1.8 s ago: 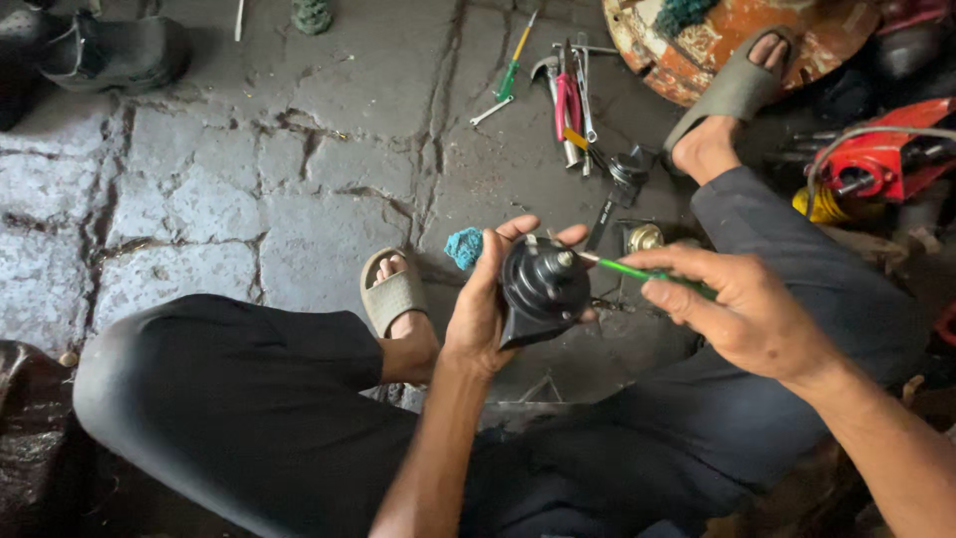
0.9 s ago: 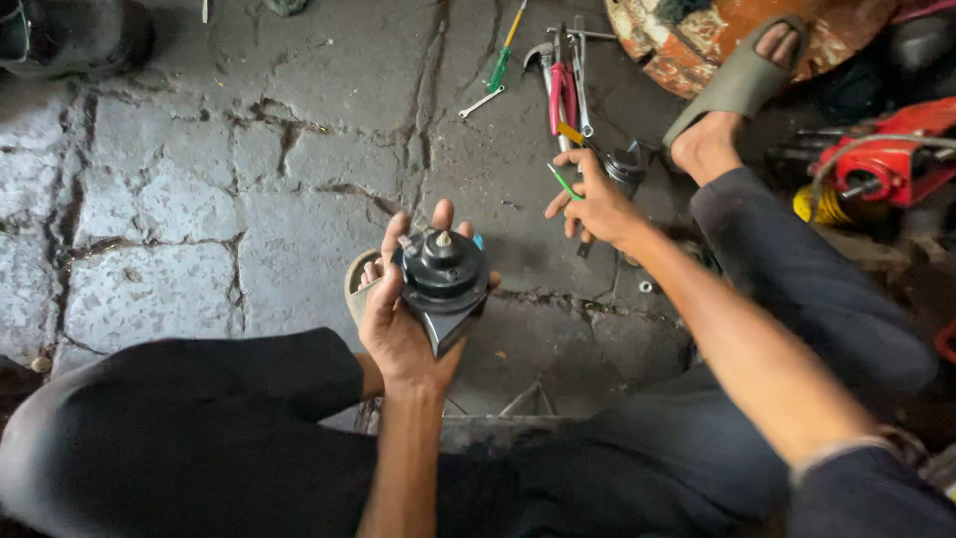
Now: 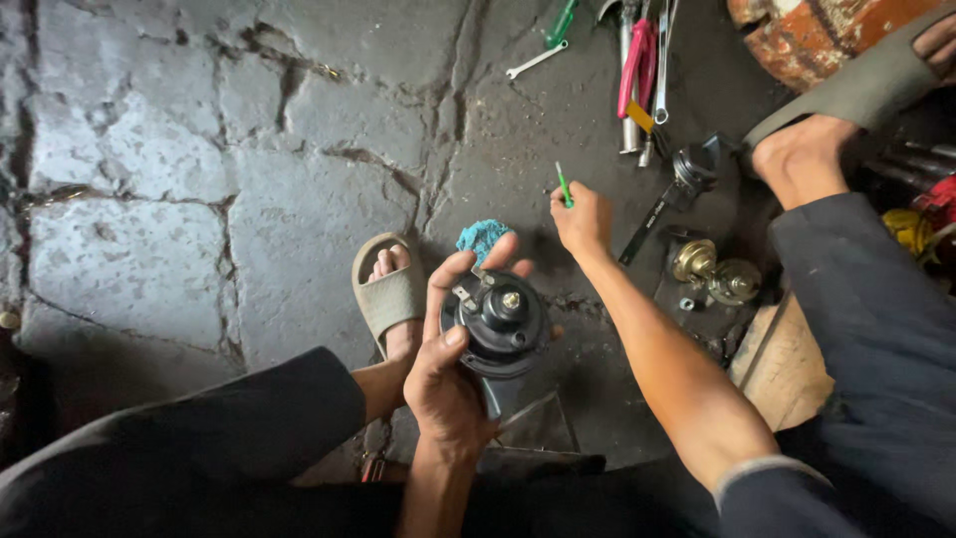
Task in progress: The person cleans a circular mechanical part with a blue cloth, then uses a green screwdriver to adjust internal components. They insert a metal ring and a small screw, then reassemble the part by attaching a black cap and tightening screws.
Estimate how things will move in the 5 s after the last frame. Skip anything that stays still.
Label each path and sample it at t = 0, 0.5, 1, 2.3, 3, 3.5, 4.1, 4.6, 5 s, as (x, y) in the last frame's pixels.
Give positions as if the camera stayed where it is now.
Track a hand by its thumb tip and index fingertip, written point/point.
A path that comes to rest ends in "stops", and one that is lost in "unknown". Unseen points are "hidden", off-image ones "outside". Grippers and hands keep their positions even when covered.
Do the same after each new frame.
round black vehicle horn: (497, 329) (541, 418) (568, 459) (578, 468) (587, 471) (613, 475) (620, 460) (644, 518) (650, 525)
small green screwdriver: (565, 188) (784, 372) (803, 505) outside (770, 513) outside outside outside outside
small metal screw: hidden (655, 378) (668, 474) hidden hidden outside hidden hidden hidden
left hand: (458, 331)/(471, 251) (472, 383)/(543, 272) (509, 416)/(584, 304) (537, 416)/(626, 340) (539, 418)/(619, 338) (557, 418)/(621, 373) (556, 455)/(595, 379) (603, 532)/(637, 432) outside/(649, 440)
right hand: (548, 188)/(552, 186) (678, 368)/(680, 367) (692, 472)/(710, 488) outside (696, 491)/(739, 485) (643, 531)/outside outside outside outside

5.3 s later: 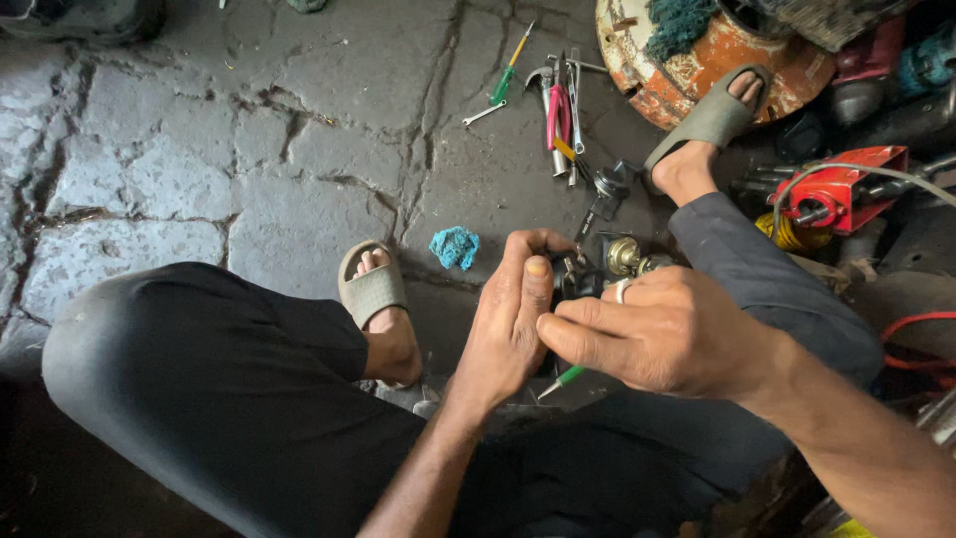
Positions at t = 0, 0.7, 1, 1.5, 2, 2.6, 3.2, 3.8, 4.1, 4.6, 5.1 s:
round black vehicle horn: (569, 284) (578, 313) (593, 351) (573, 307) (533, 190) (538, 210) (533, 211) (557, 192) (556, 200) (557, 148) (550, 129)
small green screwdriver: (566, 377) (577, 410) (592, 461) (578, 388) (552, 194) (561, 216) (616, 153) (602, 136) (588, 149) (662, 107) (603, 135)
left hand: (540, 257)/(562, 246) (558, 281)/(568, 278) (568, 323)/(586, 310) (556, 267)/(567, 246) (542, 101)/(531, 116) (541, 128)/(530, 136) (526, 130)/(518, 132) (552, 138)/(577, 153) (590, 207)/(566, 176) (570, 173)/(563, 110) (568, 166)/(555, 88)
right hand: (579, 339)/(550, 326) (576, 367)/(561, 357) (599, 417)/(575, 413) (593, 353)/(550, 335) (564, 183)/(536, 131) (554, 207)/(539, 163) (573, 174)/(580, 121) (570, 144)/(583, 139) (564, 165)/(575, 152) (648, 120)/(637, 77) (633, 161)/(644, 129)

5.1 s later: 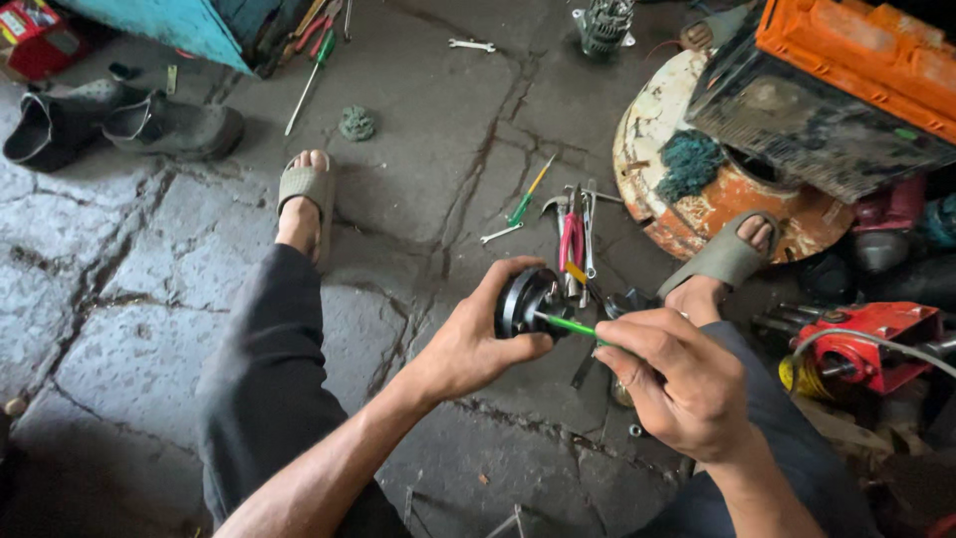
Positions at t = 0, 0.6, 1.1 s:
small green screwdriver: (575, 326) (560, 333) (559, 337)
right hand: (606, 352)/(612, 329) (591, 353)/(595, 333) (593, 358)/(590, 342)

